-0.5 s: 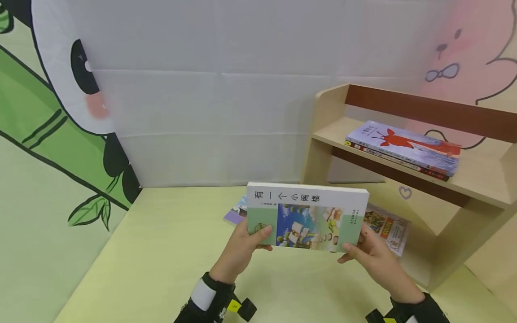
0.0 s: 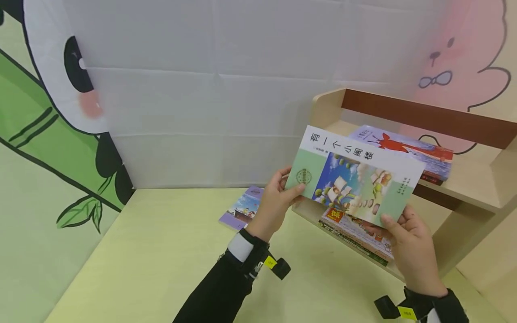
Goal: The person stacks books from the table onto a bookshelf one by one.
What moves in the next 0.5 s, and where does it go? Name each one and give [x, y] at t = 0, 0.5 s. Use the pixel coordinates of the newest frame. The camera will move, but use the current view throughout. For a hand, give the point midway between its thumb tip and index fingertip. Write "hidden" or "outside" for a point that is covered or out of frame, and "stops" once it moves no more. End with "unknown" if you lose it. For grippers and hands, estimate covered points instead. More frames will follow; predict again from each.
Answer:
green and white illustrated books: [355, 177] [383, 158]
left hand: [292, 177] [319, 151]
right hand: [375, 202] [419, 175]

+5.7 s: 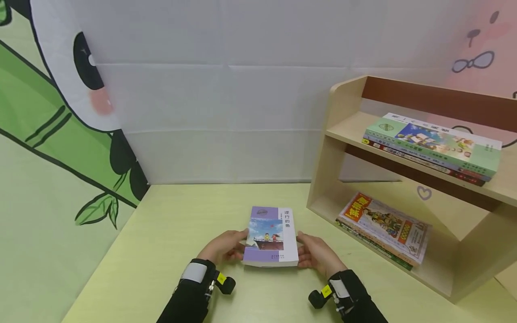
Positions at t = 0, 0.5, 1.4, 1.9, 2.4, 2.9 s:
purple and white illustrated books: [271, 235] [275, 246] [290, 231] [291, 247] [296, 277] [305, 232]
left hand: [241, 234] [255, 241] [260, 222] [246, 240] [261, 277] [262, 237]
right hand: [287, 236] [280, 236] [300, 227] [315, 250] [320, 256] [343, 226]

